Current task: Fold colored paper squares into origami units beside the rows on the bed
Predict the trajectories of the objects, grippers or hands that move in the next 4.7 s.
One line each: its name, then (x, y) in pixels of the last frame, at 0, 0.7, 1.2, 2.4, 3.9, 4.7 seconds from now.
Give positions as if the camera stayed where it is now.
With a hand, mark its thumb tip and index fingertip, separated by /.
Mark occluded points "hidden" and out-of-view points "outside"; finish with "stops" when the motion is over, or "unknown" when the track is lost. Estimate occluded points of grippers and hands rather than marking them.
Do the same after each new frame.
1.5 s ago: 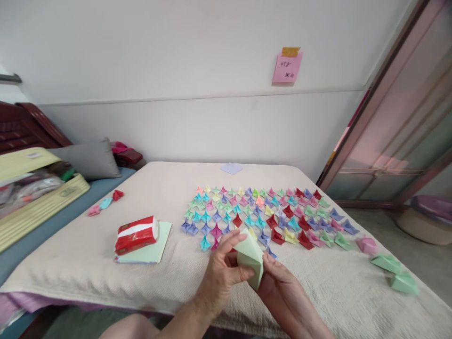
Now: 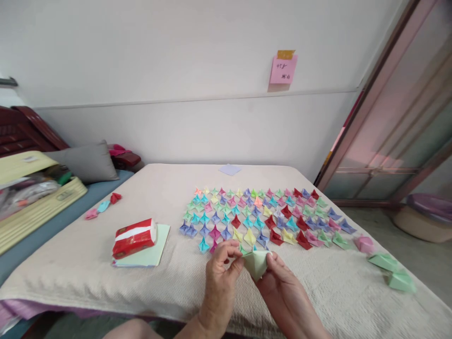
light green origami paper: (256, 264) (258, 274) (252, 275) (250, 294) (257, 284) (253, 290)
left hand: (242, 257)/(243, 258) (254, 266)/(254, 251) (245, 254)/(247, 263) (248, 260)/(239, 273) (247, 265)/(244, 273) (249, 266)/(240, 276)
right hand: (268, 252)/(268, 256) (263, 256)/(260, 258) (255, 262)/(256, 270) (255, 269)/(266, 286) (266, 266)/(268, 278) (260, 265)/(264, 281)

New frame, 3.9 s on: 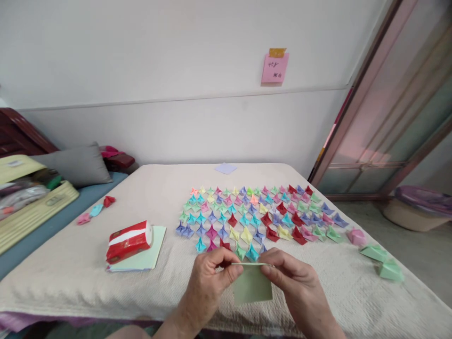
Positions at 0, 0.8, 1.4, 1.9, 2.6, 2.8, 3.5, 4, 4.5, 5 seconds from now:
light green origami paper: (252, 282) (249, 288) (248, 250) (243, 261) (252, 282) (247, 274) (248, 263) (252, 264) (250, 265) (245, 266)
left hand: (243, 264)/(240, 273) (245, 265)/(236, 275) (236, 252)/(247, 280) (240, 259)/(244, 272) (253, 281)/(248, 288) (247, 272)/(246, 278) (238, 269)/(238, 260) (238, 276)/(251, 278) (243, 284)/(257, 285) (251, 287)/(246, 277)
right hand: (261, 264)/(264, 276) (256, 264)/(260, 279) (268, 267)/(258, 264) (259, 261)/(257, 245) (253, 259)/(260, 274) (264, 248)/(264, 263) (261, 264)/(258, 245) (261, 267)/(257, 247) (264, 271)/(251, 261) (261, 272)/(251, 269)

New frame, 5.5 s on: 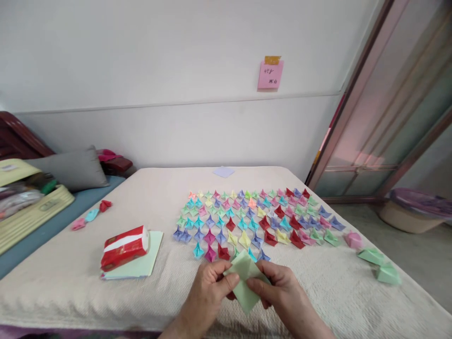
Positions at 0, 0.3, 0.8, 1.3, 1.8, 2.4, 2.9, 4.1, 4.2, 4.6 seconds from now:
light green origami paper: (246, 281) (248, 281) (248, 279) (245, 275) (246, 272) (244, 264) (251, 273) (247, 284) (248, 281) (245, 268)
left hand: (242, 275)/(246, 285) (241, 274)/(250, 284) (237, 280)/(245, 287) (232, 280)/(244, 291) (237, 290)/(240, 293) (238, 280)/(228, 280) (242, 288)/(237, 287) (233, 260)/(231, 279) (237, 264)/(237, 279) (244, 280)/(247, 283)
right hand: (246, 279)/(253, 288) (248, 276)/(247, 285) (262, 290)/(254, 287) (263, 291)/(249, 287) (266, 290)/(248, 287) (255, 274)/(254, 270) (250, 277)/(246, 278) (241, 278)/(241, 285) (242, 275)/(241, 282) (241, 271)/(250, 286)

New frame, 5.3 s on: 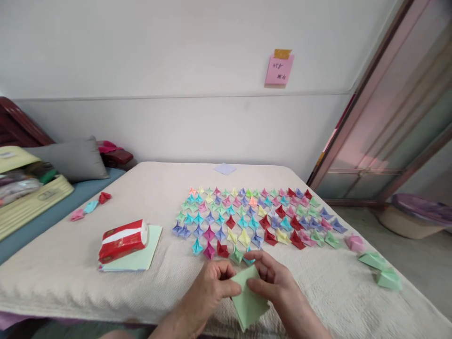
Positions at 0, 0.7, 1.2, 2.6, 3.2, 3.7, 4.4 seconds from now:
light green origami paper: (249, 297) (238, 290) (244, 277) (247, 285) (244, 284) (247, 288) (246, 292)
left hand: (240, 286)/(236, 286) (233, 261)/(230, 259) (237, 267)/(244, 267) (237, 275)/(246, 277) (240, 280)/(240, 276) (242, 285)/(240, 260) (231, 277)/(241, 268)
right hand: (247, 277)/(247, 258) (251, 278)/(245, 279) (250, 276)/(247, 276) (254, 275)/(253, 279) (258, 283)/(249, 288) (256, 279)/(253, 281) (248, 277)/(254, 296)

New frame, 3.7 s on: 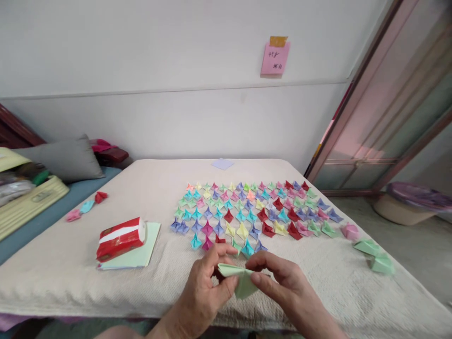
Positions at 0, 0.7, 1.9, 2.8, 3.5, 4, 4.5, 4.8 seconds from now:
light green origami paper: (243, 280) (243, 284) (243, 279) (241, 278) (241, 279) (243, 277) (238, 270) (237, 270)
left hand: (238, 277)/(237, 253) (228, 270)/(237, 260) (232, 265)/(232, 260) (238, 271)/(228, 242) (237, 272)/(229, 243) (243, 272)/(239, 263) (237, 266)/(234, 273) (235, 262)/(231, 270)
right hand: (252, 271)/(250, 273) (244, 269)/(250, 287) (246, 267)/(254, 285) (245, 268)/(252, 287) (243, 273)/(247, 292) (244, 271)/(248, 289) (252, 268)/(250, 279) (254, 266)/(258, 284)

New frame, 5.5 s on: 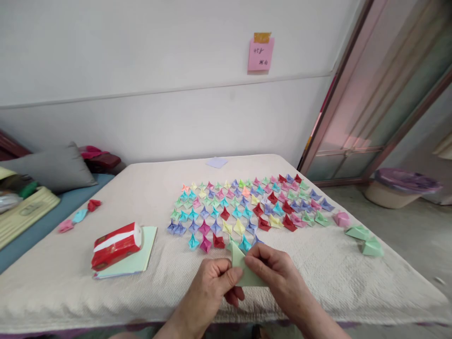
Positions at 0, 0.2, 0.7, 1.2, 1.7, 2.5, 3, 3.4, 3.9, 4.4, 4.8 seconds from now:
light green origami paper: (244, 268) (244, 266) (237, 255) (237, 252) (242, 264) (232, 261) (233, 262) (237, 271) (235, 260) (237, 265) (235, 274)
left hand: (242, 265)/(243, 287) (243, 267)/(242, 286) (235, 261)/(230, 277) (231, 257)/(229, 272) (229, 252)/(233, 264) (229, 254)/(227, 263) (233, 257)/(234, 264) (237, 265)/(235, 273) (241, 267)/(234, 267) (239, 266)/(240, 266) (235, 262)/(234, 274)
right hand: (244, 258)/(251, 275) (245, 253)/(252, 271) (248, 253)/(246, 256) (249, 262)/(241, 260) (249, 261)/(251, 272) (248, 251)/(253, 263) (240, 262)/(252, 277) (240, 270)/(237, 284) (239, 261)/(248, 259) (238, 267)/(241, 260) (238, 266)/(244, 281)

